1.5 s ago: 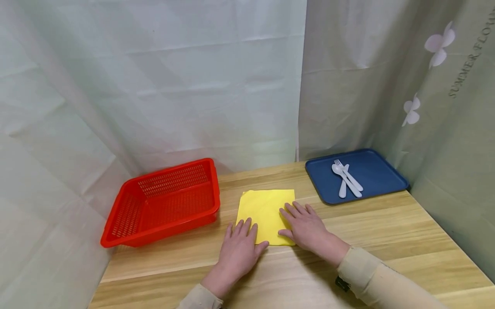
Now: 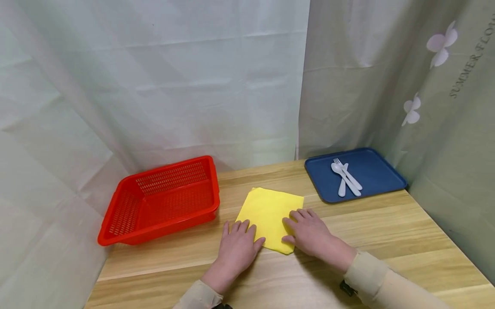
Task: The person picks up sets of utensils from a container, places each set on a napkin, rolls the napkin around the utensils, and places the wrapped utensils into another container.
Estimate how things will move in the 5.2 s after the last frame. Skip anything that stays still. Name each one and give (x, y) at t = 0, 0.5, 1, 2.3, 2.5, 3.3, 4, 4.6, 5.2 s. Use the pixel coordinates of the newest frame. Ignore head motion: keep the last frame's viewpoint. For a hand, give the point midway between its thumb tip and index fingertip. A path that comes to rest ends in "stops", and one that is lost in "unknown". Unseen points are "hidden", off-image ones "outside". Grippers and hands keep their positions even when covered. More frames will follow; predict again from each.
right hand: (276, 231) (278, 236) (273, 229) (276, 234) (276, 234) (275, 235) (280, 225) (289, 215) (297, 207)

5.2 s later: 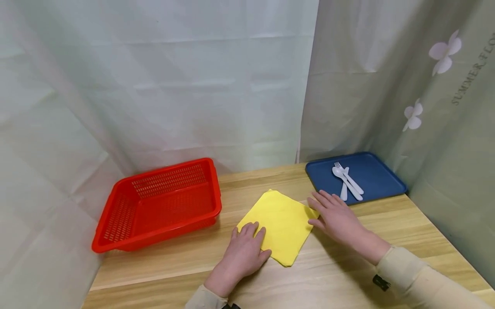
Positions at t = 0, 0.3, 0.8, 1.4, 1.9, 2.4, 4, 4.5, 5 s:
right hand: (301, 211) (305, 206) (313, 199) (323, 194) (331, 191) (336, 189) (344, 191) stops

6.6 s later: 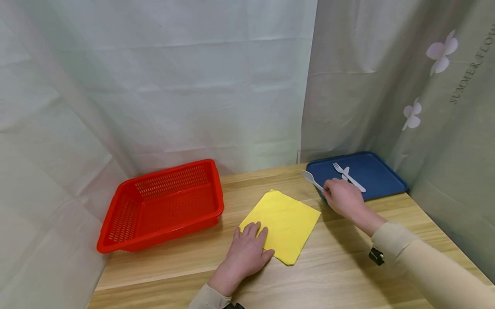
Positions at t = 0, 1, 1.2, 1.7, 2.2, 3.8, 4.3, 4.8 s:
white plastic spoon: (319, 187) (300, 198) (296, 200) (284, 204) (279, 206) (275, 210) stops
right hand: (316, 193) (295, 205) (290, 207) (279, 211) (273, 213) (272, 215) (272, 223) (270, 224)

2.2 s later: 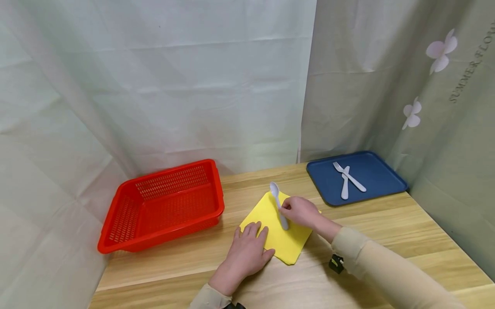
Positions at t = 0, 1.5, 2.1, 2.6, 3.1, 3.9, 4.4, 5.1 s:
right hand: (273, 213) (272, 214) (272, 223) (271, 224) (268, 224) (267, 225) (267, 225) (270, 217)

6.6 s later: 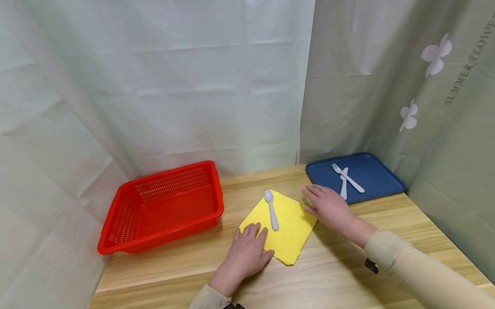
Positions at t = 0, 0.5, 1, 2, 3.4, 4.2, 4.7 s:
right hand: (296, 200) (305, 194) (313, 188) (331, 184) (345, 187) (349, 187) (350, 187)

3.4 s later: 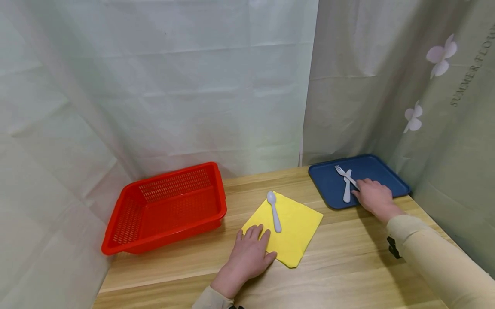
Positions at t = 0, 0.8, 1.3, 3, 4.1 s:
white plastic fork: (351, 179) (351, 179) (351, 179) (348, 182) (329, 180)
right hand: (349, 189) (352, 189) (353, 189) (353, 190) (329, 190)

